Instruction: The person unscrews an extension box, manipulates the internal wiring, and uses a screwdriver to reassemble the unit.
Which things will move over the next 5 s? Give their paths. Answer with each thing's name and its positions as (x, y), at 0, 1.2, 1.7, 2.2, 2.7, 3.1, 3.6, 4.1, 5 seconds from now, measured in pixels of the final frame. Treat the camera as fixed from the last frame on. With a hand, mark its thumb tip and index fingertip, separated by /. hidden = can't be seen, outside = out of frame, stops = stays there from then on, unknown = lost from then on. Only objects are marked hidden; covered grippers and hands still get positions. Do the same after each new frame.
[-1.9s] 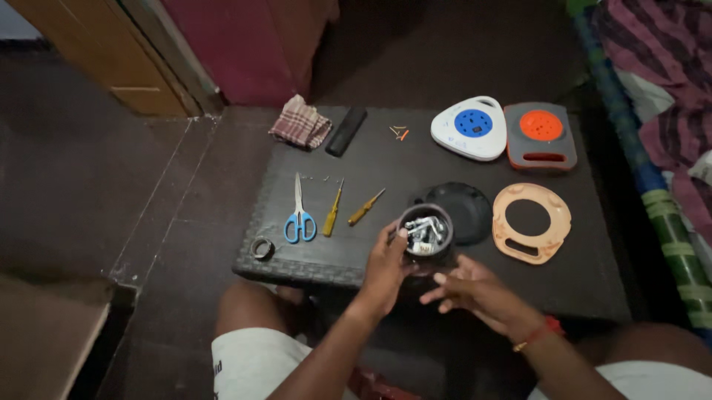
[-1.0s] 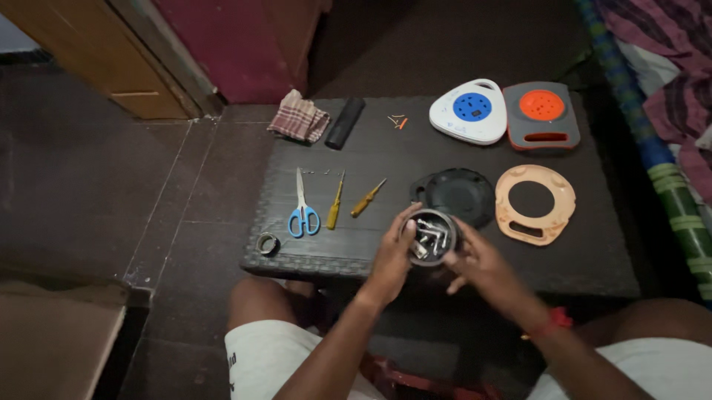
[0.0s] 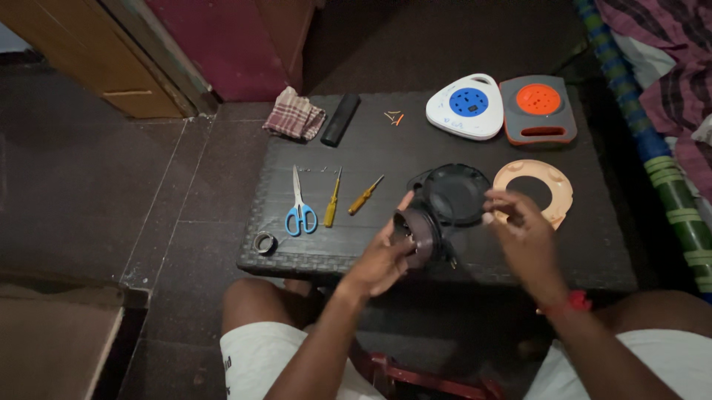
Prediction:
dark brown plastic ring: (415, 237) (411, 225) (457, 208) (414, 231) (424, 224) (461, 237) (475, 239) (463, 233) (456, 220)
round black socket plate with terminals: (423, 234) (414, 226) (459, 207) (410, 231) (426, 228) (438, 232) (425, 232) (421, 237) (421, 237)
left hand: (417, 238)/(409, 195) (385, 208)/(404, 194) (412, 232)/(406, 260) (398, 216)/(416, 210) (412, 221)/(414, 200) (416, 228)/(416, 200) (389, 224)/(390, 205) (396, 233)/(395, 204) (435, 241)/(437, 230)
right hand: (484, 216)/(487, 191) (493, 209)/(510, 174) (466, 229)/(467, 215) (464, 240)/(467, 206) (460, 239)/(455, 220) (472, 236)/(465, 230) (474, 235)/(463, 233) (474, 240)/(459, 243) (462, 230)/(470, 207)

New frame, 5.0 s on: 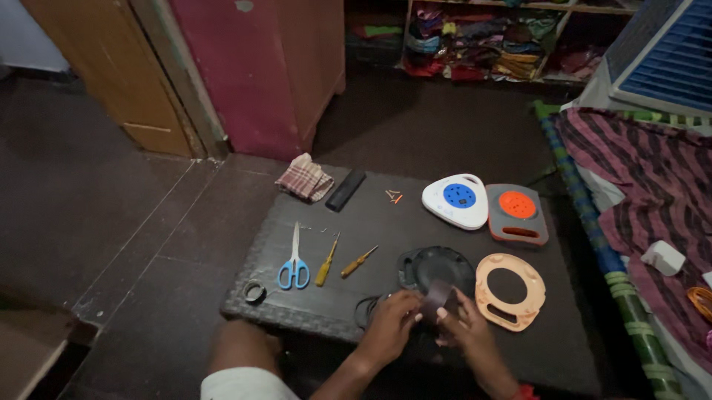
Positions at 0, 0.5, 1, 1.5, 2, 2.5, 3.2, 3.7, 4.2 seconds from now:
dark brown plastic ring: (437, 301) (442, 303) (456, 300) (509, 287) (514, 277) stops
round black socket plate with terminals: (405, 312) (405, 312) (405, 312) (405, 312) (405, 312) (406, 308) (361, 284) (397, 299) (405, 307)
left hand: (419, 317)/(422, 307) (423, 316)/(421, 305) (450, 323)/(447, 315) (505, 298)/(503, 286) (411, 335)/(401, 297) (411, 340)/(394, 286) (387, 297)/(355, 276) (405, 317)/(389, 281) (407, 309)/(400, 295)
right hand: (443, 312)/(450, 291) (457, 313)/(446, 295) (477, 314)/(463, 301) (502, 331)/(495, 334) (484, 334)/(487, 311) (433, 350)/(442, 323) (449, 324)/(454, 309) (407, 332)/(406, 313) (417, 329)/(420, 306)

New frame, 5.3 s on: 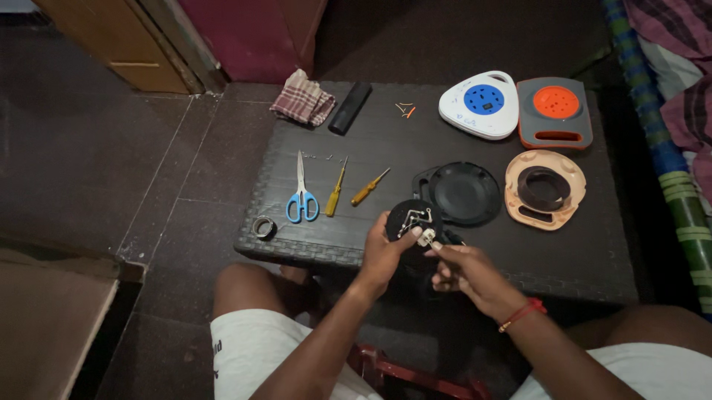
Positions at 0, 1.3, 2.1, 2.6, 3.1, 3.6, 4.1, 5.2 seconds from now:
round black socket plate with terminals: (414, 226) (368, 213) (369, 221) stops
black power cord: (426, 264) (426, 247) (419, 236) (426, 239) (423, 244) (426, 248) (425, 239) (462, 267)
left hand: (418, 231)/(411, 218) (372, 212)/(356, 204) (453, 256)/(449, 246) (428, 234)/(429, 234) (449, 283)/(440, 285) (413, 264)/(400, 249) (442, 260)/(434, 252) (428, 248)/(419, 223)
right hand: (441, 246)/(428, 256) (484, 235)/(471, 241) (450, 255)/(449, 252) (442, 257)/(437, 256) (554, 199)/(551, 199) (556, 206)/(544, 206) (445, 272)/(451, 233) outside

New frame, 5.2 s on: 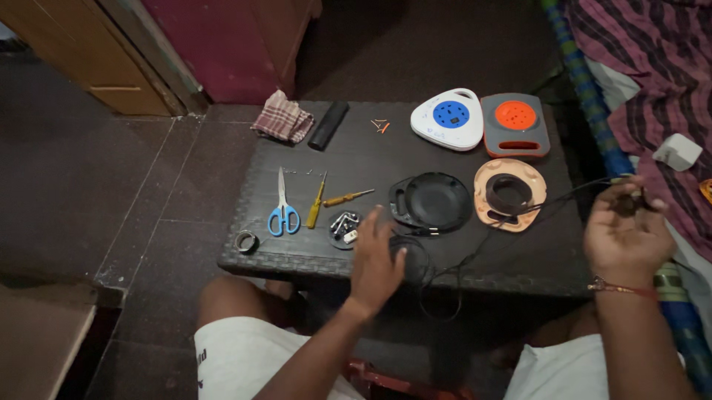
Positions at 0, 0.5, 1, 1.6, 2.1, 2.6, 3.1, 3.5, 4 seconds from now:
dark brown plastic ring: (508, 194) (508, 194) (508, 194) (508, 194) (508, 194) (504, 193) (499, 192) (421, 216) (433, 229)
black power cord: (434, 264) (415, 261) (427, 250) (369, 213) stops
peach cover with round hole and handle: (510, 194) (510, 194) (510, 194) (510, 194) (510, 194) (502, 196) (495, 195) (422, 220) (437, 235)
left hand: (402, 250)/(392, 226) (464, 283)/(456, 265) (413, 243)/(371, 186) (409, 245)/(412, 238) (406, 246)/(408, 240) (408, 250)/(408, 245) (420, 254)/(423, 246) (408, 232)/(418, 227) (416, 248)/(424, 236)
right hand: (661, 199)/(656, 199) (495, 214)/(499, 233) (668, 197)/(650, 227) (545, 218)/(605, 173) (481, 225)/(489, 205) (484, 232)/(497, 220) (482, 230)/(491, 218) (426, 271)/(431, 249) (437, 255)/(438, 238)

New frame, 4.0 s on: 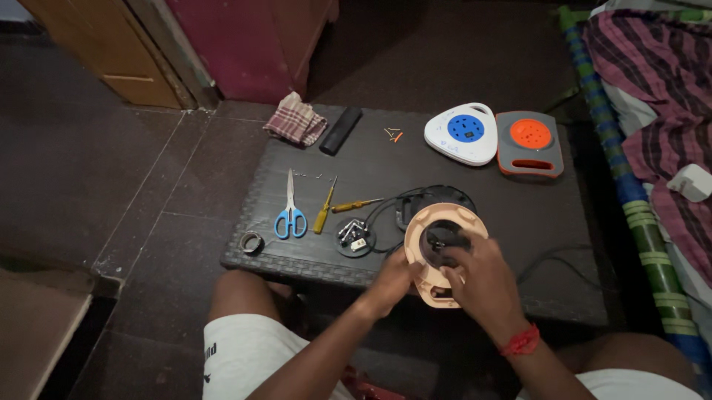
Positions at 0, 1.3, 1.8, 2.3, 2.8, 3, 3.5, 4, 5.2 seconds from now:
dark brown plastic ring: (444, 244) (445, 248) (450, 251) (440, 247) (474, 248) (466, 264) (404, 293) (450, 253) (528, 239)
round black socket plate with terminals: (355, 237) (355, 237) (355, 237) (355, 237) (355, 237) (355, 237) (355, 237) (355, 237) (370, 249)
peach cover with round hole and handle: (445, 251) (445, 256) (450, 258) (433, 257) (418, 253) (369, 227) (304, 215) (372, 218) (521, 233)
left hand: (423, 262)/(432, 250) (420, 256)/(424, 244) (422, 261)/(426, 245) (409, 257)/(414, 248) (397, 244)/(403, 240) (348, 220)/(356, 218) (292, 225)/(291, 214) (344, 227)/(354, 218) (379, 257)/(353, 227)
right hand: (445, 271)/(447, 254) (449, 274)/(450, 267) (453, 277)/(451, 270) (463, 255)/(453, 254) (514, 231)/(485, 250) (501, 234)/(463, 244) (412, 281)/(401, 285) (456, 244)/(437, 240) (552, 241)/(552, 225)

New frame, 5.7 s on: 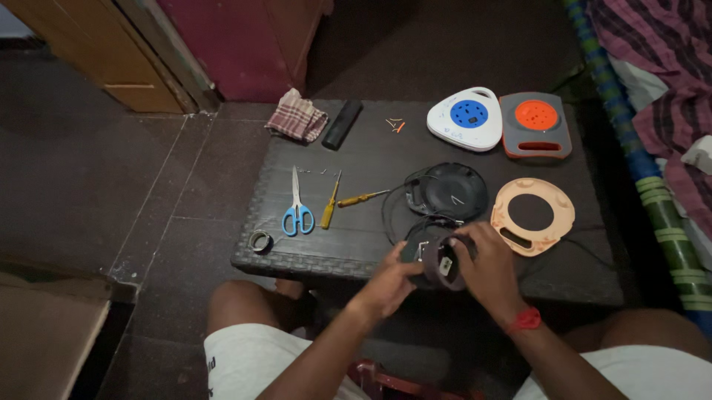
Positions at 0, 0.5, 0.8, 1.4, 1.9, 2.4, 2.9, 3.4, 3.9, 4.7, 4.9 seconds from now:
dark brown plastic ring: (448, 262) (437, 258) (431, 252) (432, 241) (481, 216) (506, 200) (503, 200) (485, 201) (483, 199) (438, 225) (432, 224)
round black socket plate with terminals: (428, 256) (434, 256) (431, 252) (434, 241) (484, 214) (513, 200) (511, 202) (493, 202) (480, 200) (443, 210) (435, 207)
black power cord: (406, 231) (406, 231) (406, 231) (406, 231) (434, 244) (453, 260) stops
black base cover with handle: (447, 192) (447, 192) (447, 192) (447, 192) (447, 192) (447, 192) (447, 192) (451, 194) (439, 215) (428, 236) (424, 231)
left hand: (425, 261)/(426, 245) (424, 249)/(429, 244) (416, 242)/(421, 237) (414, 231)/(422, 227) (384, 244)/(371, 239) (400, 240)/(389, 218) (459, 250)/(453, 227) (425, 199)/(413, 188) (425, 192)/(417, 181) (408, 228)/(409, 225) (404, 226)/(407, 223)
right hand: (453, 241)/(456, 233) (452, 242)/(444, 229) (449, 242)/(441, 230) (449, 251)/(442, 231) (488, 230)/(495, 214) (510, 212)/(517, 201) (503, 215)/(513, 203) (484, 217)/(499, 200) (492, 212)/(503, 192) (444, 243)/(447, 224) (467, 228)/(472, 213)

